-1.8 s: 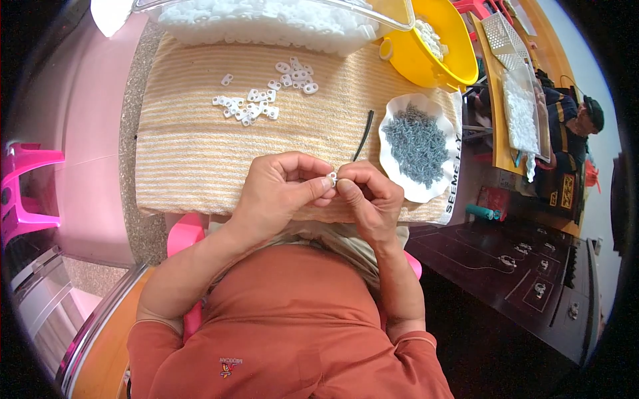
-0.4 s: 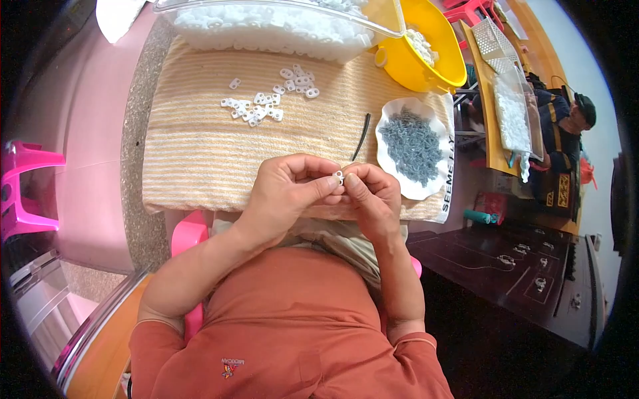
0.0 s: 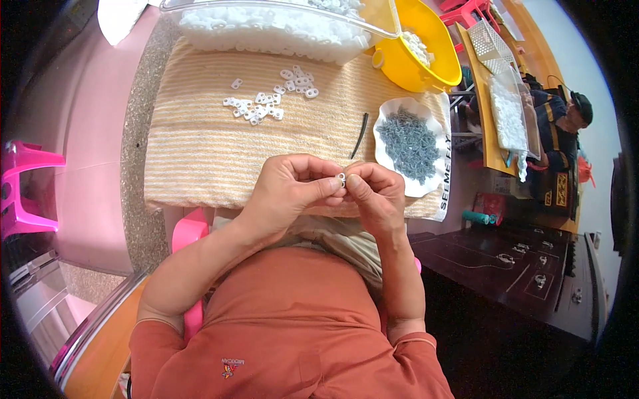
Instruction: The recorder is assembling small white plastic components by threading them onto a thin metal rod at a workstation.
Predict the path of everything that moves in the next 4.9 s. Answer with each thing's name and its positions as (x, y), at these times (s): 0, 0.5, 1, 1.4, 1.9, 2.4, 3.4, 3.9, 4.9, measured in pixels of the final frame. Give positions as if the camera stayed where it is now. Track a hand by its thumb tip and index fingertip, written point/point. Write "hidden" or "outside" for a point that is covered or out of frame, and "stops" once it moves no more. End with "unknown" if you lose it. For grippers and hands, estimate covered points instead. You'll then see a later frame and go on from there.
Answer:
small white plastic ring insert: (341, 180) (340, 174) (343, 171) (340, 171) (324, 147) (318, 145) (314, 146) (312, 144) (308, 142)
thin metal spring pin: (345, 180) (343, 174) (347, 170) (344, 169) (333, 146) (327, 144) (323, 143) (321, 141) (317, 140)
white two-hole plastic shell: (312, 93) (312, 93) (312, 93) (312, 93) (312, 93) (328, 99) (313, 111) (319, 111) (334, 123)
left hand: (337, 180)/(342, 173) (337, 178)/(339, 170) (338, 175)/(341, 167) (336, 172)/(339, 164) (319, 150)/(320, 141) (314, 148)/(314, 140) (311, 148)/(311, 141) (306, 146)/(308, 140) (303, 142)/(304, 138)
right hand: (352, 177)/(343, 179) (348, 175)/(341, 175) (355, 172)/(345, 172) (352, 168)/(344, 167) (339, 106)/(337, 101) (317, 101)/(322, 93) (322, 114)/(317, 106) (324, 119)/(323, 102) (334, 137)/(333, 115)

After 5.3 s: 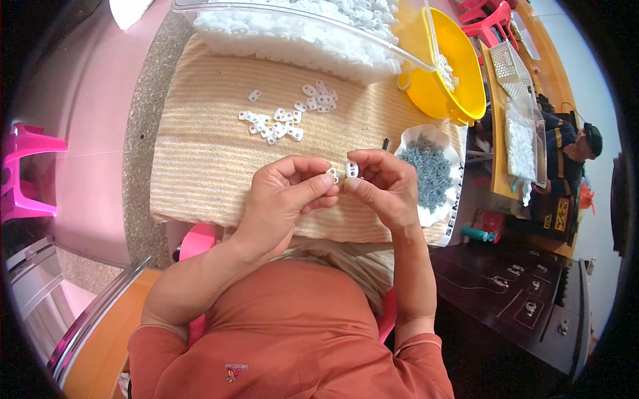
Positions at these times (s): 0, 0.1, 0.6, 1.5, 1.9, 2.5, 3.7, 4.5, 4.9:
small white plastic ring insert: (332, 175) (333, 175) (332, 177) (334, 179) (334, 179) (338, 179) (347, 216) (360, 237) (359, 235)
white two-hole plastic shell: (351, 170) (351, 171) (351, 174) (346, 178) (345, 179) (347, 181) (360, 229) (371, 254) (370, 251)
left hand: (325, 176)/(326, 169) (326, 177)/(327, 170) (326, 178)/(327, 171) (327, 180)/(328, 173) (328, 181)/(329, 173) (333, 182)/(333, 176) (345, 217)/(335, 213) (359, 240)/(352, 228) (358, 236)/(351, 226)
right hand: (349, 183)/(350, 158) (348, 185)/(348, 160) (349, 188)/(349, 162) (343, 193)/(344, 163) (342, 196)/(342, 166) (345, 198)/(343, 169) (345, 235)/(352, 208) (354, 253)/(362, 228) (354, 250)/(360, 227)

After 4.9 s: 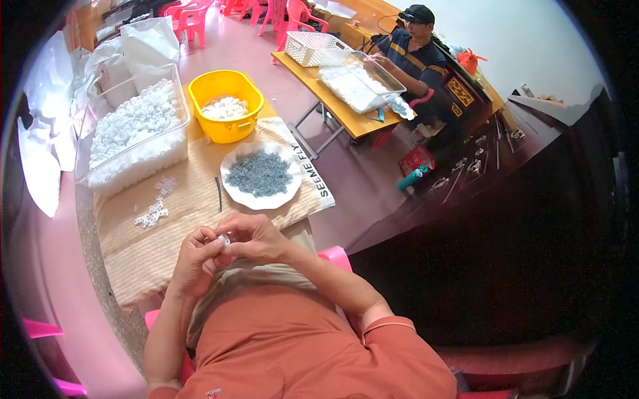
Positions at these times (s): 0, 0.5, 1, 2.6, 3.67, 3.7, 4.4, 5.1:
white two-hole plastic shell: (226, 241) (225, 240) (224, 243) (236, 218) (247, 189) (248, 186) hidden hidden
left hand: (220, 240)/(214, 239) (219, 238)/(213, 241) (219, 242)/(209, 241) (211, 228)/(213, 233) stops
right hand: (227, 251)/(217, 234) (226, 251)/(217, 236) (225, 255)/(215, 239) (234, 229)/(231, 214) (243, 199)/(243, 180) (243, 197)/(244, 177) (219, 139)/(221, 127) (184, 189)/(183, 182)

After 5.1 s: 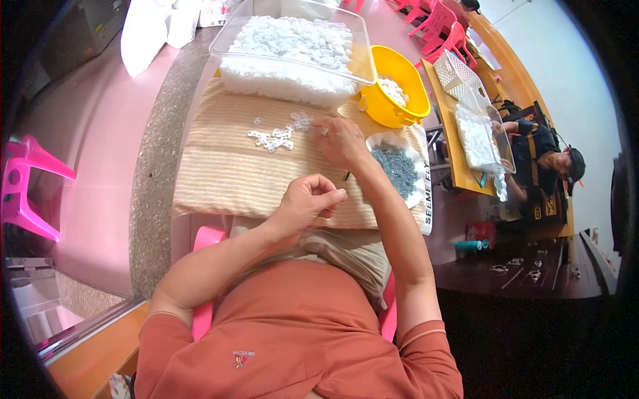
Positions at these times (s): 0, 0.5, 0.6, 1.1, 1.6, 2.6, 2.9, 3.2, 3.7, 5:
small white plastic ring insert: hidden hidden hidden (318, 152) (320, 174) (324, 172) (328, 176) (332, 180) (333, 183) (335, 186)
left hand: (342, 192)/(335, 196) (342, 190)/(334, 193) (341, 189)/(334, 192) (313, 158)/(314, 158) (314, 163)/(317, 164) (320, 170)/(321, 165) unknown
right hand: (318, 135)/(318, 128) (311, 131)/(311, 126) (313, 130)/(314, 126) (324, 148)/(321, 146) (328, 169)/(323, 160) (392, 164)/(393, 157) (388, 176)/(388, 167) (382, 177)/(382, 172) (382, 176)/(381, 173) (387, 168)/(388, 167)

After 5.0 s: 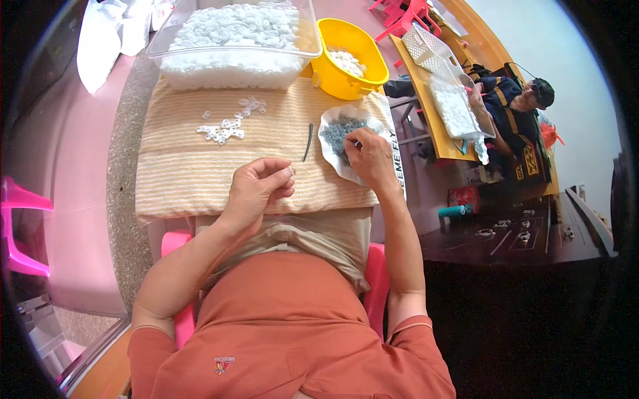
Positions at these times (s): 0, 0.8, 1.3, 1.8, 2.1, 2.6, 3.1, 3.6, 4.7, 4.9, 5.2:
small white plastic ring insert: (293, 170) (297, 176) (301, 189) (298, 190) (297, 189) (274, 157) (253, 125) (293, 165) (299, 179) stops
thin metal spring pin: hidden (304, 178) hidden hidden hidden hidden (390, 140) hidden (303, 182) stops
left hand: (288, 171)/(288, 167) (294, 179)/(294, 174) (298, 186)/(295, 183) (295, 184)/(292, 181) (294, 184)/(291, 180) (278, 163)/(279, 159) (242, 130)/(245, 120) (289, 167)/(289, 160) (293, 179)/(297, 174) stops
right hand: (349, 142)/(350, 141) (312, 179)/(315, 174) (306, 192)/(306, 186) (302, 193)/(298, 185) (301, 190)/(296, 184) (316, 172)/(312, 170) (403, 133)/(395, 133) (326, 171)/(321, 167) (309, 183)/(304, 179) stops

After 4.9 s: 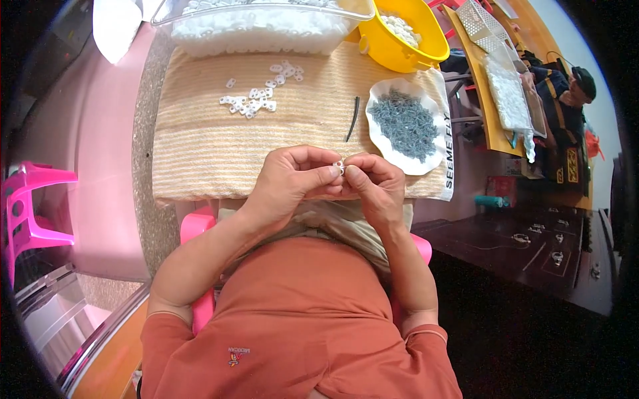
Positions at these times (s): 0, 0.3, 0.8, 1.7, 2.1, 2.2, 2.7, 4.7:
small white plastic ring insert: (339, 167) (340, 169) (341, 173) (344, 174) (345, 172) (344, 171) (345, 168) (310, 140)
thin metal spring pin: (344, 168) (344, 169) (345, 173) (349, 173) (349, 171) (347, 169) (352, 167) (317, 136)
left hand: (334, 167)/(338, 161) (335, 170)/(339, 163) (337, 173)/(341, 166) (340, 174)/(344, 167) (340, 173)/(344, 165) (340, 172)/(343, 165) (340, 169)/(343, 163) (304, 142)/(305, 132)
right hand: (351, 167)/(346, 164) (350, 172)/(346, 168) (352, 174)/(346, 172) (358, 174)/(349, 170) (353, 173)/(346, 170) (353, 171)/(346, 169) (359, 167)/(350, 163) (305, 86)/(305, 80)

